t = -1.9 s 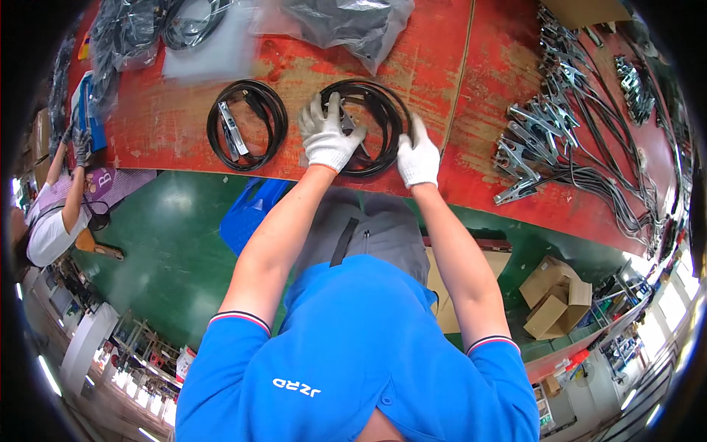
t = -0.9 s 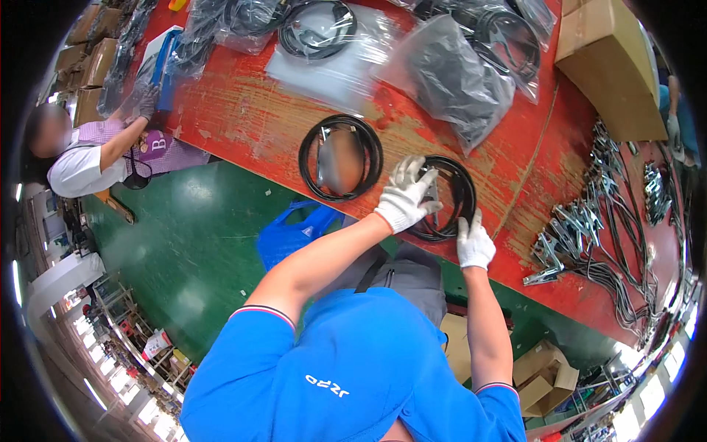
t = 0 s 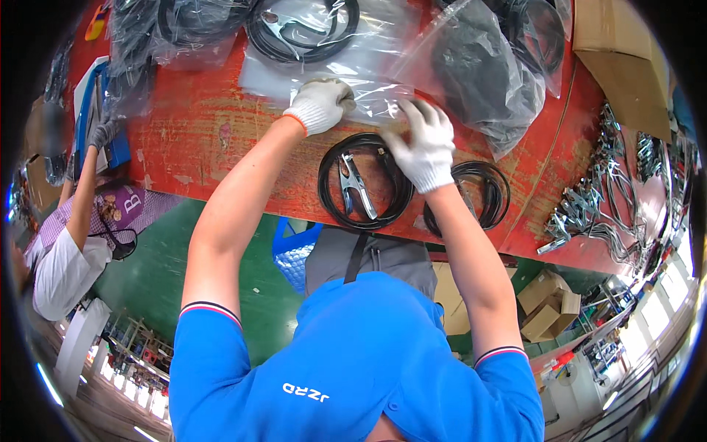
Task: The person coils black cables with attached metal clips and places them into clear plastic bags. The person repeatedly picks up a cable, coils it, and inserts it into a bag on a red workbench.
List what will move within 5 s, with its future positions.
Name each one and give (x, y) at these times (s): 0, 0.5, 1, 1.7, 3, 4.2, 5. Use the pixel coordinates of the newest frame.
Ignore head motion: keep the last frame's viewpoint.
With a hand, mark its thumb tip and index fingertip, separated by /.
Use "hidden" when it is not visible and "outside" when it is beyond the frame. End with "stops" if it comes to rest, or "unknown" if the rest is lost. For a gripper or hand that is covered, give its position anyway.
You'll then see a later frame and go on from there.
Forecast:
black cable coil with silver clamp: (366, 182) (366, 182) (366, 182) (366, 182) (358, 188) (339, 184) (196, 127)
clear plastic bag: (370, 94) (370, 89) (372, 86) (359, 114) (356, 135) (335, 192) (200, 137)
left hand: (351, 102)/(346, 98) (358, 104)/(352, 100) (311, 97)/(305, 90) (327, 144)/(323, 147) (309, 164)/(307, 167) (274, 223)/(279, 236) (218, 209)/(224, 206)
right hand: (389, 129)/(404, 102) (390, 108)/(387, 94) (428, 92)/(436, 92) (387, 149)/(389, 150) (408, 158)/(409, 154) (402, 209)/(405, 218) (300, 221)/(312, 214)

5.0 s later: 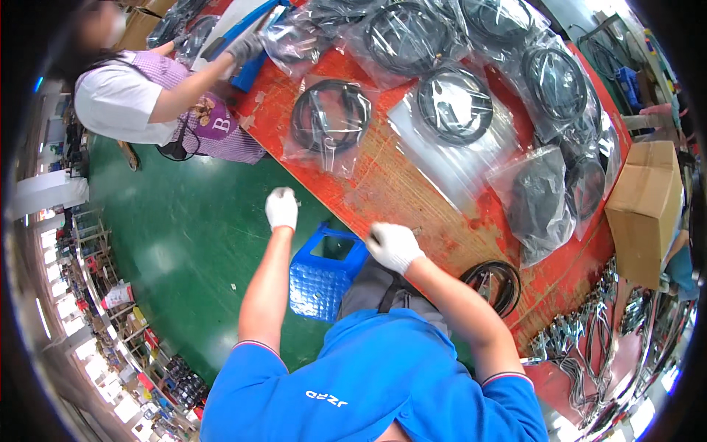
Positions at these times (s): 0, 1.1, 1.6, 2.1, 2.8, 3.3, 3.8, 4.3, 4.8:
black cable coil with bluish clamp: (489, 290) (446, 240) (436, 248) stops
clear plastic bag: hidden hidden hidden (462, 183) (469, 188) (469, 189) (467, 184) (464, 182) (456, 198)
left hand: (288, 190)/(292, 192) (419, 205)/(421, 188) (416, 191)/(419, 178) (452, 178)/(449, 175) (464, 189)/(458, 184) (463, 182)/(455, 181) (464, 187)/(455, 180) (439, 179)/(450, 172) (421, 193)/(409, 194)
right hand: (368, 239)/(377, 239) (461, 258)/(471, 254) (455, 273)/(468, 268) (446, 260)/(469, 250) (477, 202)/(493, 202) (475, 220)/(504, 210) (482, 206)/(485, 194) (486, 209)/(490, 203) (476, 232)/(473, 241)

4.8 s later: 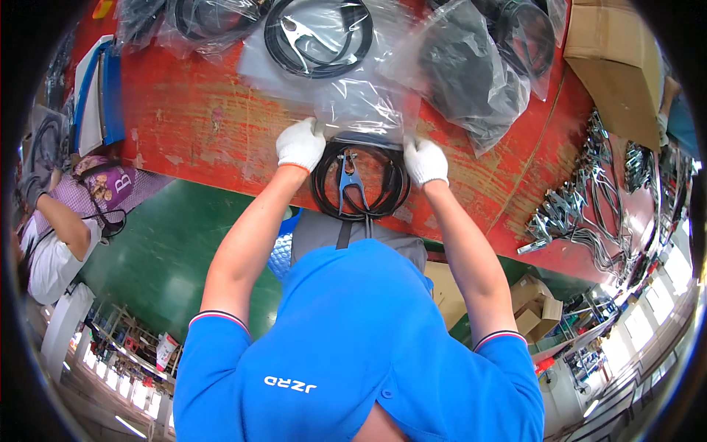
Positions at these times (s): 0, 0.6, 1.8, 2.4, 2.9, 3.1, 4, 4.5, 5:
clear plastic bag: (367, 108) (364, 113) (364, 113) (365, 107) (364, 110) (363, 119) (354, 127) (359, 144) (364, 157)
left hand: (322, 123)/(314, 128) (323, 134)/(321, 142) (314, 131)/(316, 139) (313, 116)/(314, 141) (314, 129)/(314, 140) (313, 137)/(308, 136) (307, 168)/(302, 167) (312, 190)/(307, 191) (325, 206)/(319, 205)
right hand: (406, 136)/(410, 145) (400, 147)/(392, 151) (412, 143)/(400, 150) (407, 137)/(399, 155) (413, 139)/(400, 153) (407, 148)/(405, 150) (398, 155)/(407, 159) (402, 172)/(411, 174) (409, 183)/(407, 188)

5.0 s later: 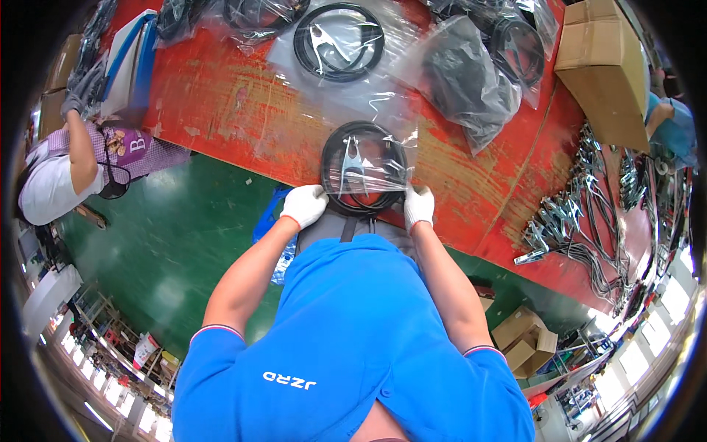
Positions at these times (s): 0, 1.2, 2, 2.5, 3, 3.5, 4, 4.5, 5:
black cable coil with bluish clamp: (363, 168) (211, 96) (209, 97) (209, 97) (209, 97) (209, 97) hidden hidden hidden
clear plastic bag: (368, 152) (213, 101) (212, 107) (212, 107) (212, 107) (212, 107) hidden hidden hidden
bagged black cable coil with clamp: (339, 42) (339, 42) (359, 34) (375, 31) (381, 29) (323, 14) (199, 105) (202, 92) (202, 92)
left hand: (326, 195)/(321, 195) (219, 136)/(220, 138) (335, 56)/(334, 62) (354, 46)/(344, 52) (361, 36)/(363, 41) (304, 26)/(304, 16) (177, 123)/(169, 126) (369, 106)/(373, 88) (434, 177)/(437, 164)
right hand: (408, 181)/(406, 188) (314, 181)/(323, 180) (403, 183)/(400, 190) (413, 182)/(410, 188) (413, 191)/(411, 197) (419, 186)/(418, 191) (411, 182)/(410, 189) (426, 221)/(428, 223) (462, 275)/(459, 273)

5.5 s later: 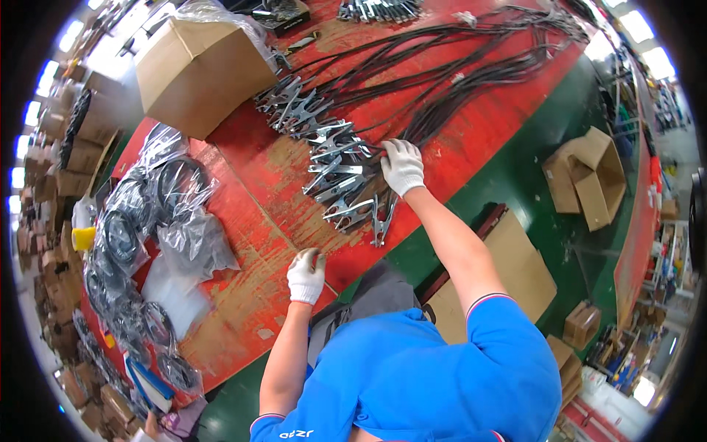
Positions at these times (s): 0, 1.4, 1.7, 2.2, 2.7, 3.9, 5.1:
black cable with metal clamp: hidden (408, 151) (420, 167) (343, 201) (205, 335) (247, 353) (250, 342)
left hand: (322, 256)/(317, 251) (385, 126)/(388, 141) (417, 184)/(416, 196) (287, 273)/(290, 288) (197, 390)/(203, 387) (220, 359)/(235, 353) (223, 334)/(238, 335)
right hand: (384, 156)/(386, 144) (404, 146)/(399, 138) (426, 156)/(425, 152) (386, 164)/(386, 158) (343, 273)/(327, 273) (226, 346)/(227, 339) (289, 345)/(289, 336)

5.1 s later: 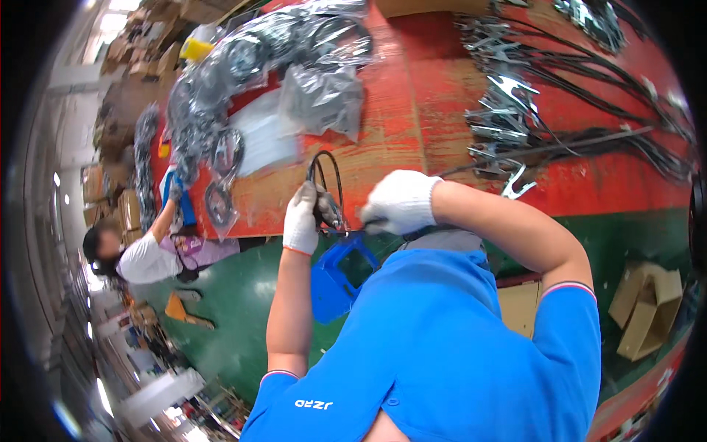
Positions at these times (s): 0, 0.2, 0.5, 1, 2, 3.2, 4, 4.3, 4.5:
black cable with metal clamp: (331, 204) (373, 210) (370, 222) (277, 211) (283, 231) (347, 219) (333, 183) (326, 182) (325, 181)
left hand: (307, 181)/(320, 193) (344, 176)/(361, 193) (315, 185)/(337, 213) (246, 200)/(255, 208) (220, 242)/(239, 240) (379, 238)/(369, 233) (319, 215)/(309, 203) (303, 192)/(299, 191) (301, 186)/(301, 179)
right hand: (372, 231)/(377, 223) (367, 191)/(365, 188) (382, 163)/(370, 152) (450, 221)/(436, 214) (463, 126)/(456, 117) (370, 177)/(366, 198) (347, 179)/(369, 172) (338, 170)/(354, 151) (340, 168)/(351, 150)

